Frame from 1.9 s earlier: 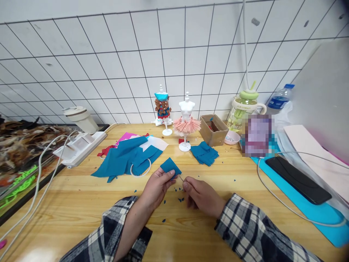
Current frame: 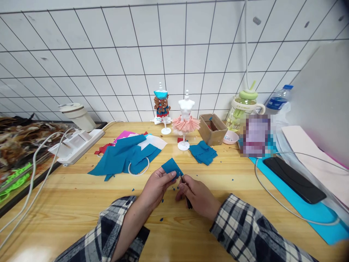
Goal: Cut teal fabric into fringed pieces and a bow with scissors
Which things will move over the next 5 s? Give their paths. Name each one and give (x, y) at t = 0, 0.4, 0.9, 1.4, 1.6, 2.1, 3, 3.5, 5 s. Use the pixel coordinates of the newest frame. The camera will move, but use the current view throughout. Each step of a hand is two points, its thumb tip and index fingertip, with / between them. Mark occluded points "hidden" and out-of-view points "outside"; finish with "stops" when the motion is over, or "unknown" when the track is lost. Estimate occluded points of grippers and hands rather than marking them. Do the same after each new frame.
black-handled thread snip scissors: (185, 189) (183, 183) (183, 180) (183, 181) (184, 180) (184, 180) (184, 181) (184, 182) (186, 180)
right hand: (179, 184)/(181, 190) (180, 182)/(182, 191) (184, 178)/(182, 187) (183, 179)/(183, 189) (184, 179)/(184, 190) (183, 179)/(186, 190) (182, 182)/(185, 190) (182, 182)/(184, 189) (186, 176)/(189, 192)

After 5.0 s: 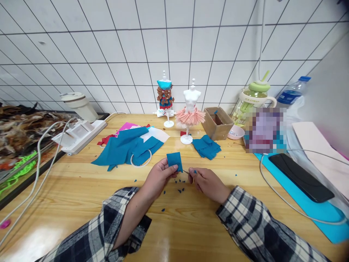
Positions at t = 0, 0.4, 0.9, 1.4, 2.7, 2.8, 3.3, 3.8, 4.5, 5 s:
folded teal fabric strip with fringed edge: (174, 161) (175, 161) (175, 162) (175, 161) (153, 145) (153, 146) (159, 147) (158, 147) stops
black-handled thread snip scissors: (189, 173) (188, 174) (187, 174) (188, 173) (206, 169) (204, 167) (210, 171) stops
bunch of tiny teal fabric scraps: (179, 186) (179, 186) (179, 186) (179, 186) (179, 186) (179, 186) (179, 186) (165, 196) (172, 186) hidden
left hand: (180, 166)/(179, 162) (180, 167)/(179, 162) (181, 167)/(179, 163) (181, 167)/(179, 163) (161, 150)/(158, 147) (160, 149)/(157, 147) (165, 153)/(160, 153) (164, 151)/(161, 150) (162, 151)/(160, 149) (161, 151)/(160, 147)
right hand: (189, 169)/(191, 184) (189, 168)/(191, 184) (187, 170)/(192, 185) (188, 170)/(192, 184) (213, 173)/(202, 160) (212, 172)/(203, 159) (182, 202)/(184, 178) (161, 240)/(151, 208) (159, 231)/(153, 200) (178, 198)/(170, 179)

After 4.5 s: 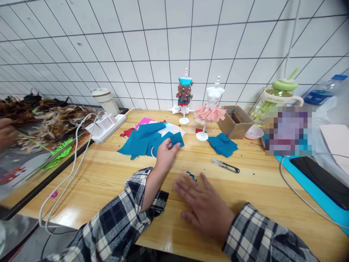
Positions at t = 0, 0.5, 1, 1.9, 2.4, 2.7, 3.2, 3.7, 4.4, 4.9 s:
folded teal fabric strip with fringed edge: (176, 140) (176, 140) (178, 141) (180, 141) (178, 142) (181, 143) (186, 145) (185, 144) (198, 158) (199, 157)
bunch of tiny teal fabric scraps: (191, 176) hidden hidden (202, 177) hidden hidden hidden hidden hidden hidden
left hand: (182, 144)/(179, 142) (181, 144)/(178, 141) (183, 144)/(180, 142) (184, 146)/(181, 144) (183, 145)/(180, 143) (186, 147)/(179, 149) (190, 149)/(187, 147) (190, 149)/(185, 147) (197, 159)/(200, 161) (203, 163)/(201, 165)
right hand: (181, 214)/(174, 187) (196, 188)/(189, 171) (199, 178)/(188, 170) (203, 179)/(195, 172) (202, 173)/(200, 177) (208, 162)/(205, 166) (236, 108)/(233, 109) (232, 128)/(239, 119) (204, 162)/(201, 163) (205, 162)/(200, 162)

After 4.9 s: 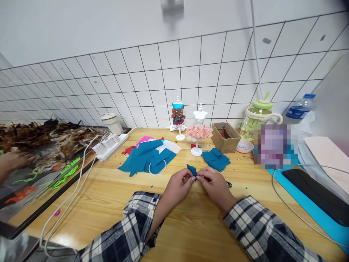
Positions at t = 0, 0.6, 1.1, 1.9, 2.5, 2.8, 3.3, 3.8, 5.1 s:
folded teal fabric strip with fringed edge: (192, 172) (193, 170) (191, 175) (190, 172) (195, 173) (193, 168) (195, 163) (197, 186) (193, 188)
black-handled thread snip scissors: (228, 184) (228, 184) (228, 184) hidden hidden hidden hidden hidden (217, 175)
left hand: (195, 178)/(194, 180) (187, 172)/(183, 176) (187, 176)/(185, 178) (180, 173)/(186, 169) (179, 173)/(185, 170) (176, 168)/(181, 165) (174, 166)/(177, 162) (176, 163)/(195, 176) (194, 185)/(198, 187)
right hand: (198, 177)/(194, 177) (201, 172)/(202, 172) (195, 177)/(195, 173) (202, 170)/(201, 164) (209, 163)/(199, 162) (207, 167)/(205, 163) (215, 160)/(214, 157) (210, 170)/(205, 174) (215, 174)/(215, 170)

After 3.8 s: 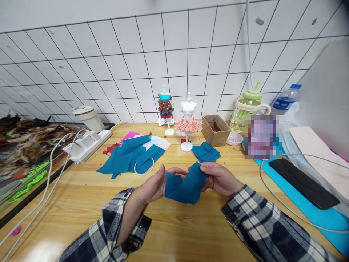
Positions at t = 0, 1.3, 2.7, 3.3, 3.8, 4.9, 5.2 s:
folded teal fabric strip with fringed edge: (185, 187) (182, 189) (187, 181) (188, 182) (178, 179) (180, 184) (179, 185)
black-handled thread snip scissors: hidden (208, 174) (205, 176) (209, 174) (194, 179) (192, 185) (193, 185)
left hand: (162, 163)/(184, 175) (183, 186)/(187, 187) (189, 196)/(193, 175) (192, 201)/(192, 196) (183, 179)/(184, 179) (187, 183)/(185, 185) (187, 182)/(186, 184)
right hand: (200, 168)/(194, 172) (205, 171)/(206, 166) (193, 183)/(195, 179) (195, 177)/(198, 175) (196, 177)/(196, 188) (193, 181)/(195, 193) (194, 181)/(196, 194)

